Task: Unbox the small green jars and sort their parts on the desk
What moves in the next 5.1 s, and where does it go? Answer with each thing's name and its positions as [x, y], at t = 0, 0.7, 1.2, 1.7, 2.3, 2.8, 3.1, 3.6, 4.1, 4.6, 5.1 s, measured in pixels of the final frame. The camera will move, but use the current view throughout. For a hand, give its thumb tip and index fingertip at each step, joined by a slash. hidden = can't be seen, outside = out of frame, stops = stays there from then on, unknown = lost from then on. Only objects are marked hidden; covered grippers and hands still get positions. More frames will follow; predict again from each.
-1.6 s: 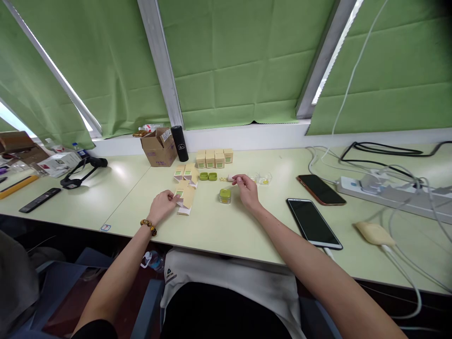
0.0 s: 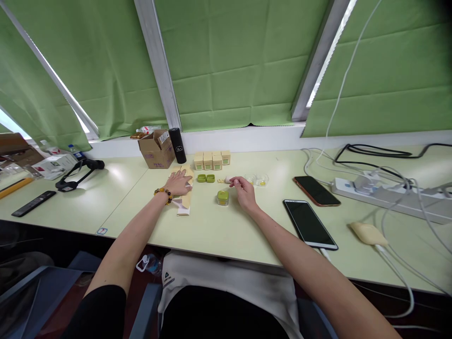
green jar base: [222, 195] [222, 195] [225, 190] [217, 181] [229, 176] [228, 178] [221, 182] [222, 191] [225, 185] [230, 182] [209, 176]
clear jar cover: [222, 201] [222, 201] [224, 197] [222, 182] [229, 182] [227, 185] [221, 190] [217, 192] [217, 194] [221, 197] [222, 197]
small pale pink pod: hidden hidden hidden hidden hidden hidden hidden hidden [224, 194] [226, 186] [205, 177]
left hand: [191, 188]/[192, 178] [200, 185]/[203, 174] [224, 197]/[223, 187] [215, 181]/[216, 181] [212, 179]/[214, 178] [223, 188]/[220, 179] [225, 189]/[218, 179] [224, 198]/[224, 186] [222, 200]/[221, 190] [225, 196]/[220, 177] [211, 179]/[206, 171]
right hand: [235, 179]/[230, 182] [235, 181]/[232, 180] [236, 179]/[234, 180] [223, 188]/[227, 178] [235, 178]/[231, 175] [225, 185]/[231, 177] [220, 192]/[226, 180] [224, 189]/[223, 190] [226, 181]/[230, 186] [232, 178]/[236, 184] [224, 195]/[221, 193]

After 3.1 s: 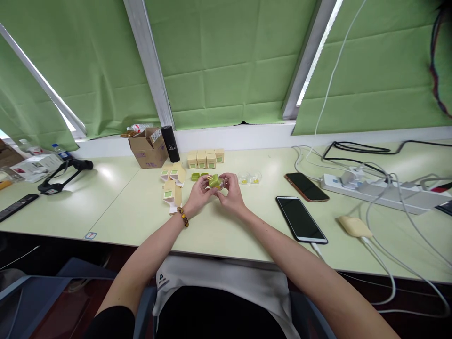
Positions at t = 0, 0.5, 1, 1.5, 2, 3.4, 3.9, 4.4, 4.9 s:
green jar base: [215, 181] [216, 189] [219, 184] [224, 180] [202, 175] stops
clear jar cover: [215, 188] [211, 191] [211, 193] [216, 195] [217, 196] [258, 185] [255, 180] [249, 174] [246, 171]
small pale pink pod: hidden hidden [218, 192] [221, 184] [199, 176] stops
left hand: [219, 188]/[212, 178] [218, 196]/[218, 185] [217, 198]/[215, 189] [219, 194]/[214, 176] [205, 178]/[199, 170] stops
right hand: [214, 191]/[220, 178] [218, 188]/[217, 188] [220, 180]/[224, 184] [226, 176]/[230, 182] [219, 194]/[215, 192] [265, 186]/[261, 188] [262, 182]/[258, 181] [251, 179]/[247, 177] [247, 175]/[246, 173]

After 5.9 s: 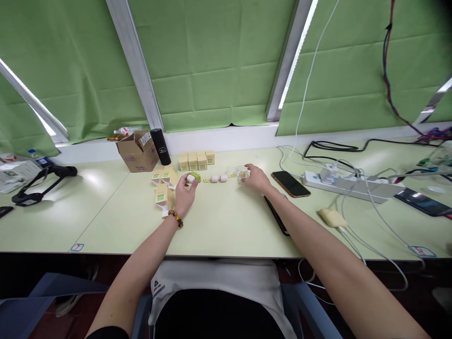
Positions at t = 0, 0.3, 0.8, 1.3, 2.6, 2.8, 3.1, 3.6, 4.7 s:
green jar base: [196, 176] [196, 176] [203, 182] [212, 182] [210, 189] [211, 189] [208, 186] [210, 184] [237, 167]
small pale pink pod: [191, 178] [192, 178] [199, 184] [206, 183] [207, 189] [207, 189] [204, 187] [192, 177] [224, 176]
left hand: [196, 180]/[192, 175] [197, 180]/[193, 176] [201, 178]/[207, 184] [200, 182]/[203, 183] [208, 192]/[210, 184] [207, 192]/[211, 184] [205, 190]/[206, 182] [192, 177]/[193, 173] [227, 184]/[226, 183]
right hand: [243, 179]/[245, 166] [236, 176]/[240, 159] [203, 192]/[207, 175] [207, 187]/[211, 177] [209, 186]/[204, 182] [209, 186]/[204, 182] [206, 190]/[203, 180] [210, 188]/[210, 180] [237, 169]/[238, 164]

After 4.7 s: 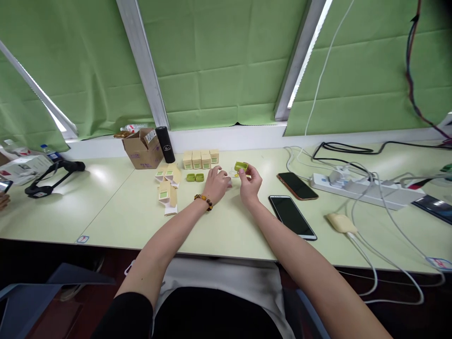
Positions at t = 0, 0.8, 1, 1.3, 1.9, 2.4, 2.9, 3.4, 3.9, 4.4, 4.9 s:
green jar base: [241, 167] [216, 179] [212, 184] [210, 184] [213, 182] [213, 184] [213, 183] [211, 185] [212, 184] [210, 185] [210, 188]
left hand: [230, 184]/[230, 182] [214, 187]/[213, 171] [212, 191]/[214, 177] [213, 190]/[211, 176] [209, 184]/[207, 175] [208, 186]/[210, 183] [211, 186]/[209, 185] [208, 185]/[208, 186] [211, 189]/[207, 175] [212, 191]/[209, 178] [214, 192]/[213, 183]
right hand: [241, 168]/[243, 164] [218, 181]/[222, 174] [213, 187]/[216, 179] [211, 191]/[213, 178] [212, 189]/[214, 178] [210, 190]/[211, 177] [210, 189]/[211, 176] [209, 191]/[211, 180] [212, 190]/[209, 179] [215, 189]/[211, 180] [216, 187]/[210, 188]

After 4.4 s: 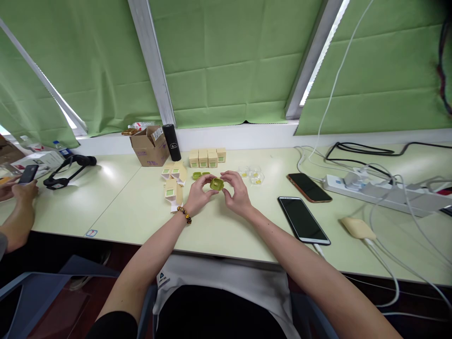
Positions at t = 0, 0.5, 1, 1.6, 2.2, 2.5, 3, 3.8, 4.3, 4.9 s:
green jar base: [217, 184] [217, 187] [216, 186] [204, 179] [204, 179] [204, 179] [206, 175] [207, 185] stops
left hand: [218, 190]/[216, 177] [221, 191]/[220, 182] [218, 190]/[219, 181] [203, 183]/[205, 174] [203, 185]/[204, 175] [203, 185]/[203, 174] [203, 174]/[202, 175] [208, 187]/[208, 188] [204, 188]/[208, 185] [203, 190]/[207, 188]
right hand: [223, 188]/[219, 178] [223, 186]/[217, 187] [222, 186]/[218, 189] [226, 184]/[221, 187] [223, 181]/[220, 183] [222, 182]/[219, 184] [219, 200]/[218, 201] [219, 199]/[217, 201] [219, 199]/[217, 201] [217, 201]/[209, 199]

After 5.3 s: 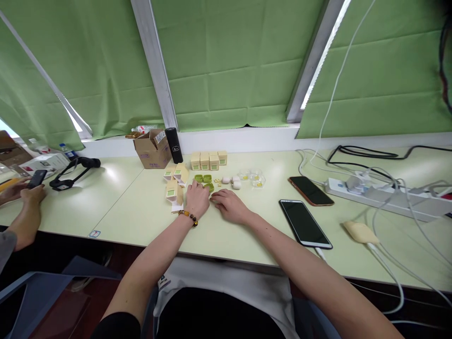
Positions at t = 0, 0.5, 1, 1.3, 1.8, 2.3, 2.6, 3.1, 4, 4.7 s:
left hand: [208, 192]/[209, 194] [207, 194]/[212, 196] [204, 194]/[207, 197] [203, 193]/[207, 197] [213, 193]/[223, 187] [225, 187]/[230, 180] [227, 186]/[228, 179] [222, 183]/[227, 180] [198, 184]/[205, 177] [196, 190]/[199, 190]
right hand: [218, 204]/[210, 201] [218, 204]/[212, 202] [220, 201]/[217, 199] [223, 197]/[220, 194] [235, 185]/[234, 178] [231, 187]/[233, 177] [231, 187]/[232, 176] [236, 186]/[235, 179] [242, 187]/[236, 180] [216, 201]/[211, 195]

